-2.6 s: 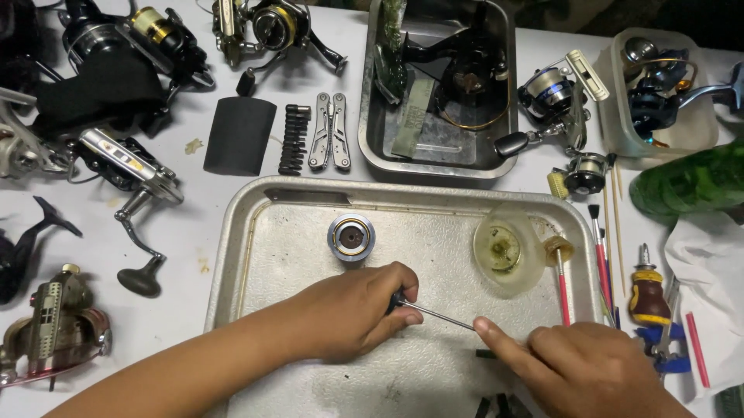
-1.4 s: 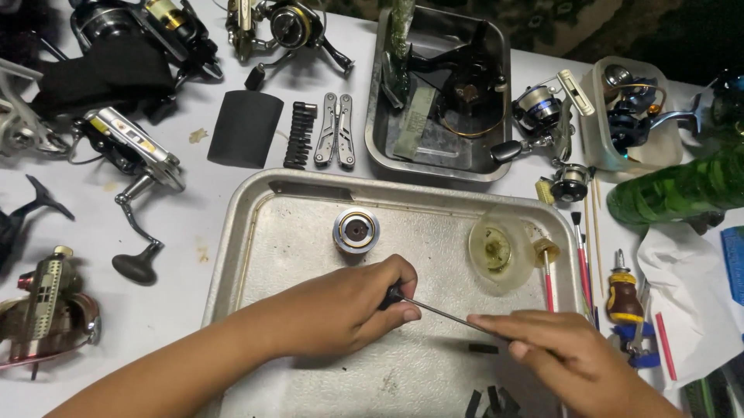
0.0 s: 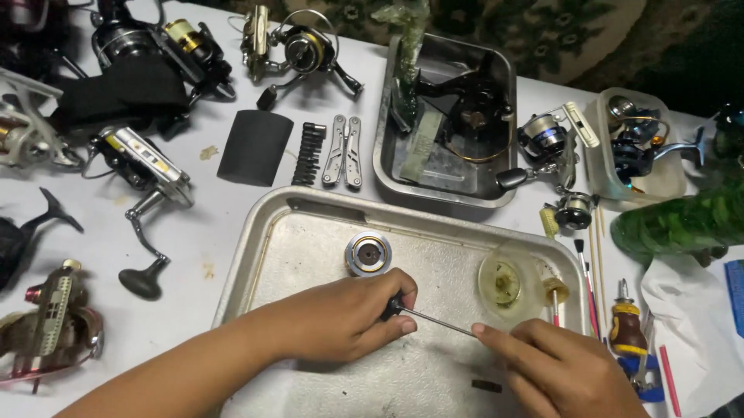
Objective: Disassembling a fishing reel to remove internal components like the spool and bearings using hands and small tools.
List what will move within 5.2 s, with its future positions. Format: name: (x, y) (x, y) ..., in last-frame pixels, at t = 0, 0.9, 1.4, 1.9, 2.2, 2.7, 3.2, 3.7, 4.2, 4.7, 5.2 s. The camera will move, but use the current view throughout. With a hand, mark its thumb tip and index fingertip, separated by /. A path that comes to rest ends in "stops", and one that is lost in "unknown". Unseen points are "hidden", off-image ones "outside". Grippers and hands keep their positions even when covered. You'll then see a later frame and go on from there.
red-handled screwdriver: (465, 331) (492, 286) (497, 264) (493, 278) (493, 281) (493, 279) (488, 278) (497, 289) (527, 316) (508, 343) (434, 359)
dark round drag knob: (393, 307) (395, 258) (389, 250) (392, 255) (390, 252) (393, 254) (390, 250) (393, 253) (430, 302) (394, 248) (354, 204)
left hand: (411, 325)/(406, 311) (418, 278)/(408, 262) (411, 262)/(406, 251) (411, 266)/(410, 256) (410, 265)/(409, 255) (412, 265)/(410, 254) (410, 262)/(408, 253) (420, 272)/(414, 252) (444, 327)/(466, 271) (404, 266)/(423, 249) (361, 213)/(383, 197)
right hand: (509, 357)/(477, 327) (541, 300)/(520, 282) (546, 262)/(534, 257) (551, 288)/(538, 271) (537, 305)/(543, 288) (549, 289)/(551, 265) (547, 284)/(538, 263) (543, 310)/(535, 285) (563, 332)/(546, 309) (543, 361)/(528, 345) (461, 370)/(464, 360)

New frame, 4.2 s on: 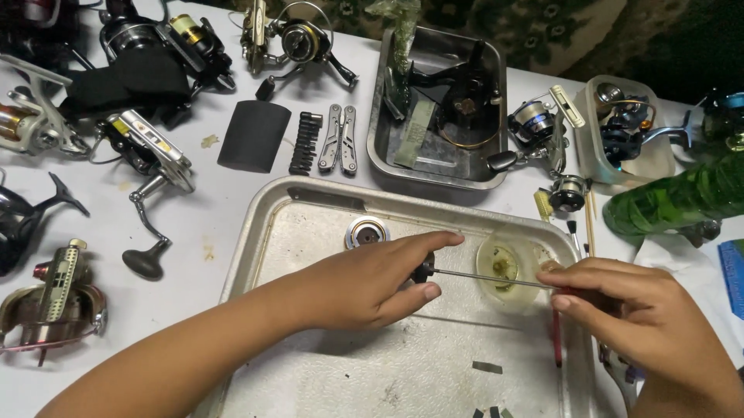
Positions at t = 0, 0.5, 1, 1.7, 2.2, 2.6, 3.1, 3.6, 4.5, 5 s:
red-handled screwdriver: (517, 282) (502, 314) (430, 332) (426, 342) (426, 342) (426, 342) (422, 327) (487, 251) (465, 249) (465, 247)
dark round drag knob: (423, 268) (387, 217) (348, 175) (333, 216) (414, 236) (420, 233) (415, 229) (404, 211) stops
left hand: (436, 289)/(458, 241) (396, 231)/(415, 219) (355, 182)/(376, 169) (331, 222)/(364, 194) (436, 256)/(459, 187) (433, 262)/(436, 232) (420, 255)/(421, 222) (417, 237)/(427, 198) (414, 216)/(427, 189) (417, 219)/(426, 196)
right hand: (554, 301)/(538, 281) (537, 333)/(523, 320) (458, 346)/(461, 337) (333, 241)/(346, 225) (431, 231)/(401, 200) (447, 330)/(452, 318) (448, 341)/(440, 332) (507, 283)/(495, 251) (488, 275)/(476, 252) (488, 276)/(478, 254)

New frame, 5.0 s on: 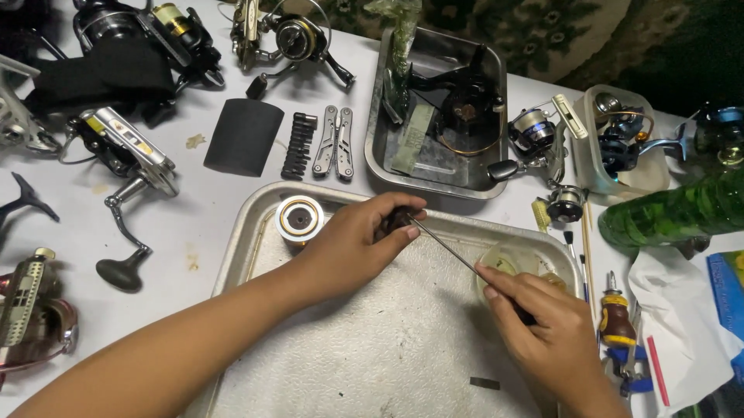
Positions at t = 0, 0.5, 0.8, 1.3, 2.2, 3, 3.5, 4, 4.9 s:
red-handled screwdriver: (471, 267) (470, 269) (469, 270) (462, 277) (471, 278) (479, 269) (480, 265) (479, 266) (498, 267)
dark round drag knob: (398, 219) (398, 221) (398, 222) (407, 237) (396, 227) (395, 226) (395, 228) (395, 228) (410, 237)
left hand: (417, 232)/(426, 207) (414, 230)/(424, 204) (414, 231)/(418, 219) (420, 252)/(418, 237) (409, 237)/(408, 224) (409, 237)/(407, 225) (409, 237)/(406, 225) (409, 238)/(407, 226) (414, 250)/(428, 214)
right hand: (488, 292)/(478, 268) (487, 294)/(475, 269) (487, 294)/(475, 271) (487, 303)/(460, 277) (504, 300)/(478, 297) (520, 288)/(505, 269) (522, 288)/(524, 264) (511, 299)/(512, 263) (514, 279)/(510, 272)

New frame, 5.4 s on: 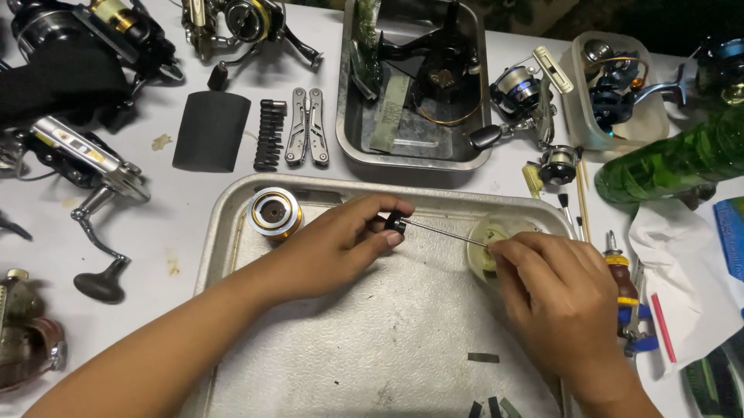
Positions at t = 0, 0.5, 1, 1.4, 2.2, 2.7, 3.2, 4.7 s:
red-handled screwdriver: (479, 244) (480, 250) (467, 256) (470, 258) (470, 257) (472, 258) (472, 257) (427, 255)
dark round drag knob: (394, 223) (389, 208) (387, 210) (384, 211) (389, 219) (391, 221) (393, 221) (403, 231)
left hand: (396, 238)/(413, 213) (389, 219)/(404, 197) (387, 216)/(404, 195) (385, 210)/(402, 195) (394, 222)/(410, 202) (395, 226)/(411, 203) (396, 226)/(412, 205) (402, 252)/(420, 215)
right hand: (498, 251)/(499, 247) (499, 257)/(496, 256) (488, 264)/(480, 259) (492, 265)/(485, 261) (489, 263)/(483, 259) (490, 263)/(482, 258) (487, 266)/(486, 259) (416, 252)/(414, 229)

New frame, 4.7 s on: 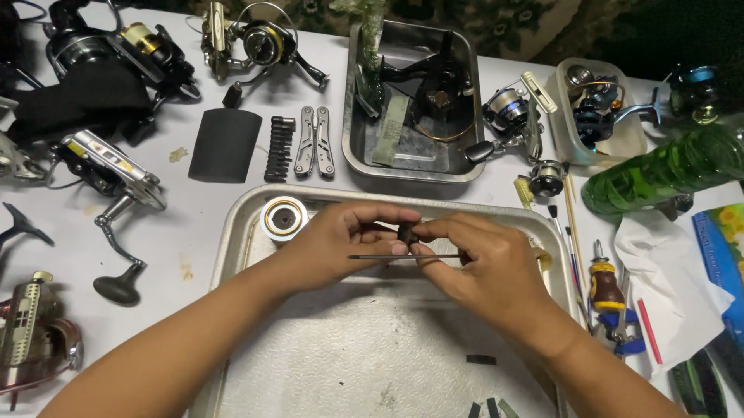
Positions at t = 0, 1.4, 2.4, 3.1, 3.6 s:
red-handled screwdriver: (428, 255) (492, 208) (430, 282) (421, 365) (430, 366)
dark round drag knob: (406, 233) (401, 232) (393, 231) (385, 249) hidden
small brown disc cover: (413, 237) (446, 230) (412, 284) stops
left hand: (404, 252)/(420, 220) (391, 228)/(418, 205) (387, 224)/(408, 207) (382, 242)/(397, 235) (385, 255)/(395, 239)
right hand: (418, 253)/(415, 232) (460, 239)/(440, 223) (430, 286)/(419, 265) (449, 377)/(429, 358) (581, 302)/(573, 281)

